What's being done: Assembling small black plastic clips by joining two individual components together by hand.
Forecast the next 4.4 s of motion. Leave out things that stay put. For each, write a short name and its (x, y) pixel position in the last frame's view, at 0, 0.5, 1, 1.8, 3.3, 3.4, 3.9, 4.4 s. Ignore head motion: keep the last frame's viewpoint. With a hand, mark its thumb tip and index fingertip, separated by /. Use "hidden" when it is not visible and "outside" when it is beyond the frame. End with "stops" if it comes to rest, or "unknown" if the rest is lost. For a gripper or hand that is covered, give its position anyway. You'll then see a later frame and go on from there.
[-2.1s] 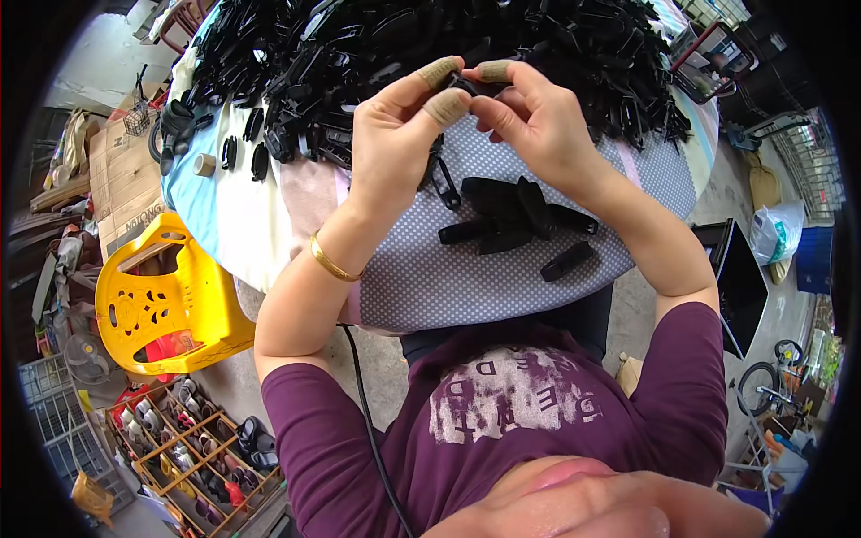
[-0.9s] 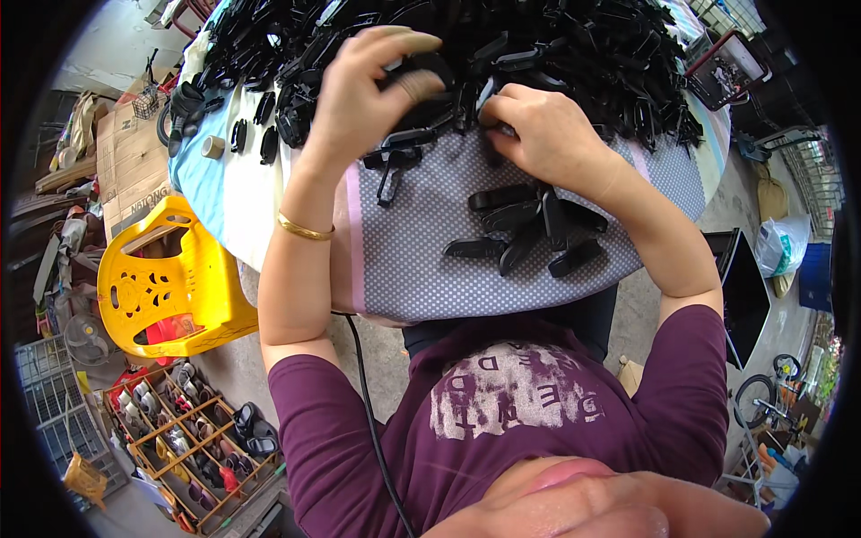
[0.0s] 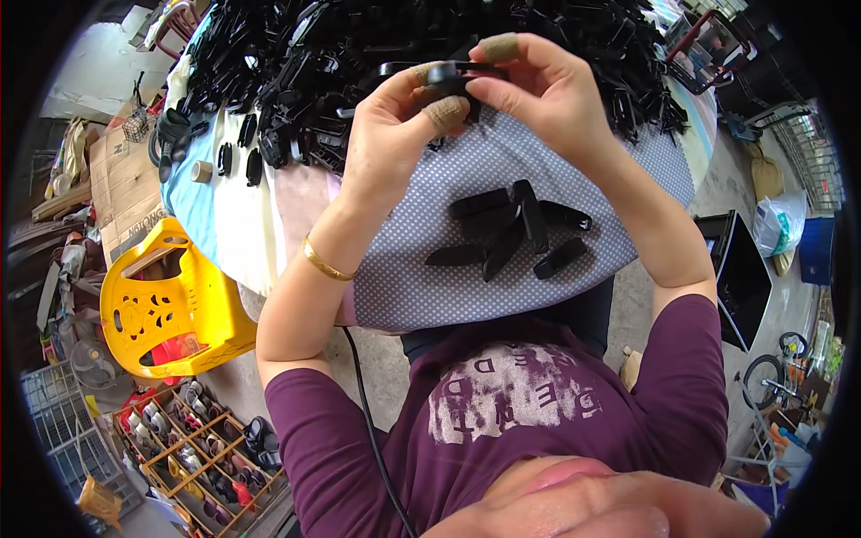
black plastic clip: (447, 78) (459, 108) (447, 91) (457, 118) (449, 181) stops
black plastic clip part: (482, 70) (471, 107) (473, 92) hidden hidden hidden hidden hidden
black plastic clip: hidden hidden hidden hidden (435, 99) (445, 89) (456, 111) (429, 130)
left hand: (459, 106)/(450, 72) (452, 123)/(452, 90) (443, 113)/(432, 75) (446, 123)/(451, 92) (417, 102)/(428, 72) (433, 107)/(442, 76) (444, 111)/(452, 84) (471, 143)/(455, 71)
right hand: (476, 91)/(468, 56) (480, 118)/(461, 87) (473, 116)/(458, 76) (459, 141)/(452, 106) (456, 118)/(446, 85) (457, 114)/(456, 84) (453, 138)/(454, 111) (500, 132)/(481, 112)

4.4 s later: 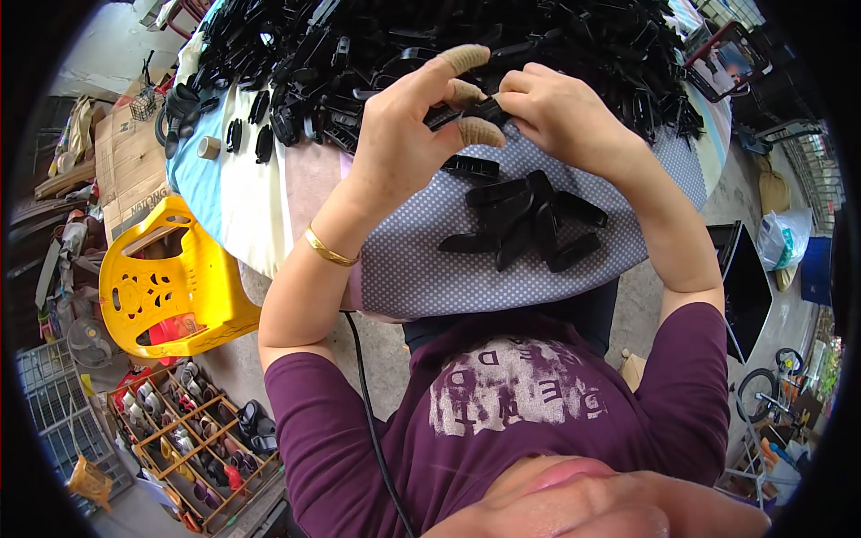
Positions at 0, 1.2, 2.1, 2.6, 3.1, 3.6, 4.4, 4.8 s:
black plastic clip: (451, 113) (510, 167) stops
black plastic clip: hidden (461, 75) (475, 73) (480, 95) (550, 237) (561, 242) stops
black plastic clip: hidden hidden hidden hidden hidden (420, 141) (461, 74) (465, 77)
left hand: (493, 129)/(483, 55) (470, 94)/(454, 52) (473, 88)/(468, 51) (460, 89)/(471, 58) (531, 244)/(565, 206) (408, 116)/(403, 100) (456, 100)/(454, 59) (453, 93)/(452, 59)
right hand: (519, 122)/(501, 101) (483, 87)/(475, 66) (493, 78)/(487, 66) (472, 130)/(474, 101) (466, 139)/(445, 121) (486, 107)/(473, 60) (485, 95)/(473, 55) (487, 101)/(472, 68)

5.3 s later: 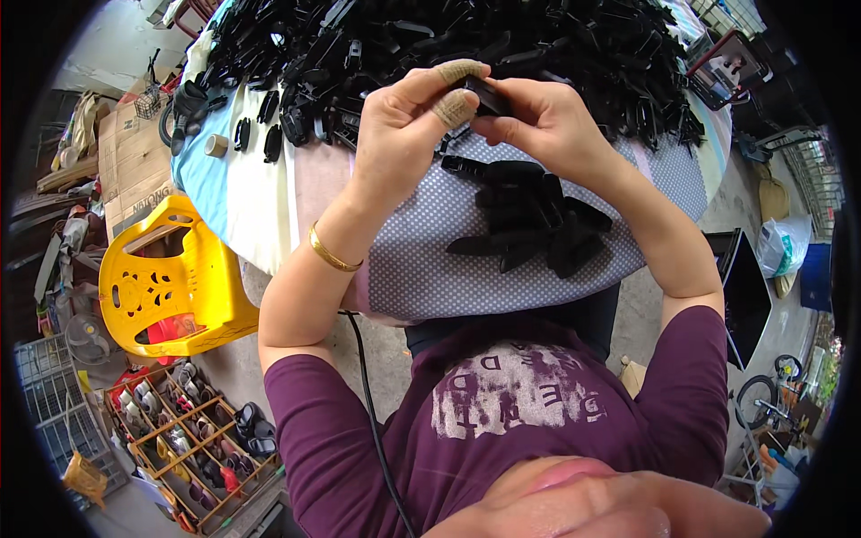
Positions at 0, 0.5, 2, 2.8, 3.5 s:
black plastic clip: (486, 97) (544, 208) (553, 200) hidden hidden
black plastic clip: hidden hidden (477, 83) (490, 103) hidden
left hand: (472, 98)/(478, 66) (525, 218)/(555, 176) (482, 99)/(470, 63) (478, 109)/(485, 77) (407, 164)/(420, 108)
right hand: (481, 132)/(467, 95) (481, 145)/(464, 128) (496, 86)/(491, 68) (485, 129)/(491, 101) (491, 163)/(472, 140)

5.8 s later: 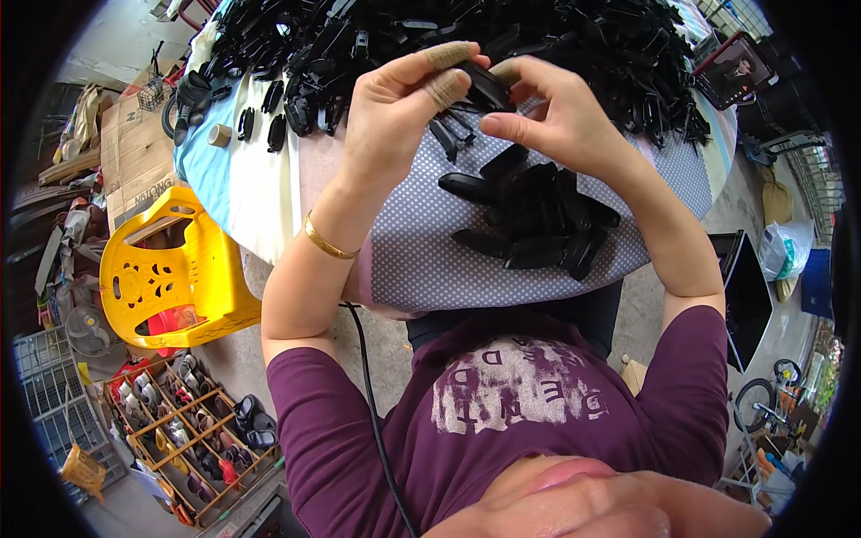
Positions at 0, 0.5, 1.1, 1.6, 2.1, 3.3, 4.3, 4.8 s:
black plastic clip: (486, 87) (457, 115) hidden hidden hidden hidden hidden hidden
black plastic clip: hidden hidden hidden (428, 91) (469, 70) (485, 76) (470, 168) (470, 168)
left hand: (468, 81)/(472, 46) (495, 122)/(491, 54) (450, 149)/(444, 126) (423, 103)/(416, 79) (463, 92)/(455, 60) (457, 75)/(461, 42) (486, 141)/(485, 116) (472, 90)/(456, 73)
right hand: (480, 132)/(485, 80) (475, 129)/(462, 87) (481, 72)/(474, 56) (509, 51)/(485, 36) (492, 65)/(473, 42) (476, 89)/(478, 58) (516, 105)/(513, 89) (496, 128)/(494, 118)

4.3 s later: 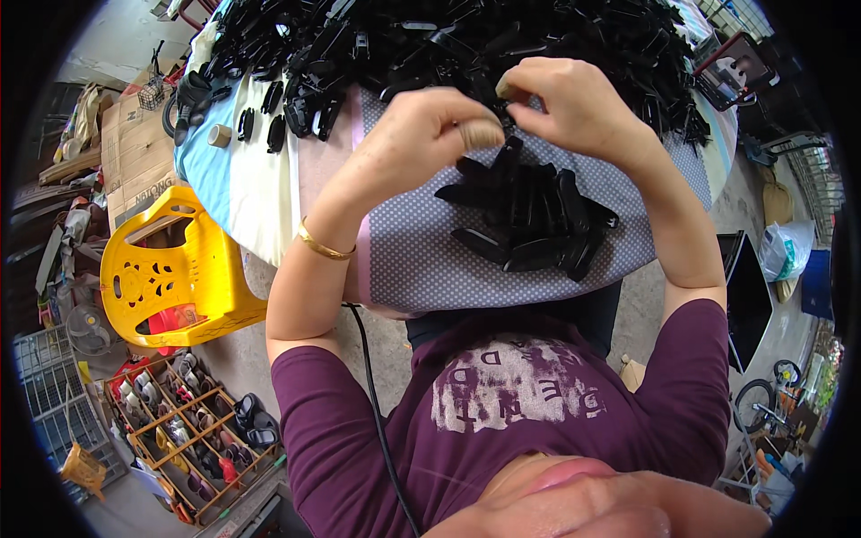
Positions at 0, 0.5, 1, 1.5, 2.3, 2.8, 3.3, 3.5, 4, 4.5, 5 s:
black plastic clip: hidden (460, 85) (456, 84) (474, 74) (478, 80) (456, 88) hidden hidden hidden hidden hidden
black plastic clip part: hidden hidden (501, 49) (492, 75) hidden hidden hidden hidden hidden hidden hidden
left hand: (485, 142)/(484, 117) (472, 91)/(456, 74) (467, 95)/(463, 67) (456, 81)/(461, 58) (456, 78)/(461, 47) (470, 98)/(470, 56) (435, 95)/(425, 83) (453, 91)/(425, 63) (432, 68)/(434, 41) (461, 82)/(482, 65) (487, 100)/(472, 46)
right hand: (515, 106)/(513, 89) (496, 129)/(494, 119) (505, 73)/(502, 56) (497, 84)/(483, 50) (473, 107)/(468, 70) (474, 123)/(470, 83) (487, 116)/(489, 98) (488, 94)/(501, 77) (509, 46)/(508, 15) (490, 73)/(481, 54) (486, 79)/(486, 66)

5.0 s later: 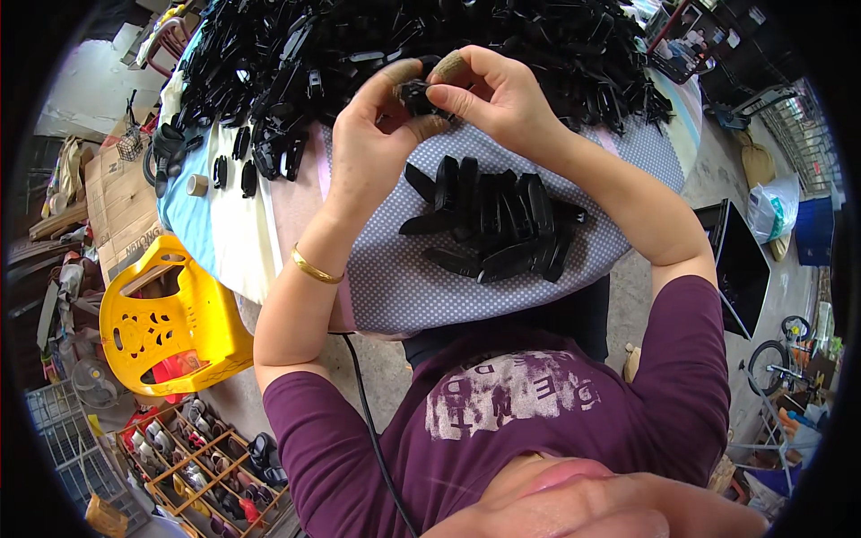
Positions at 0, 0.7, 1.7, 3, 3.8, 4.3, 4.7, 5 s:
black plastic clip: (418, 97) (427, 83) (450, 110) (381, 212) stops
black plastic clip part: hidden hidden hidden (470, 57) (450, 84) hidden hidden hidden
left hand: (437, 119)/(416, 68) (423, 100)/(418, 70) (437, 116)/(440, 85) (417, 85)/(421, 58) (423, 102)/(416, 66) (415, 112)/(408, 71) (369, 105)/(356, 87) (340, 111)/(323, 91)
right hand: (431, 99)/(431, 85) (441, 86)/(435, 82) (458, 142)/(455, 113) (472, 62)/(447, 21) (440, 100)/(437, 81) (449, 117)/(428, 87) (451, 116)/(433, 100) (460, 117)/(452, 106)

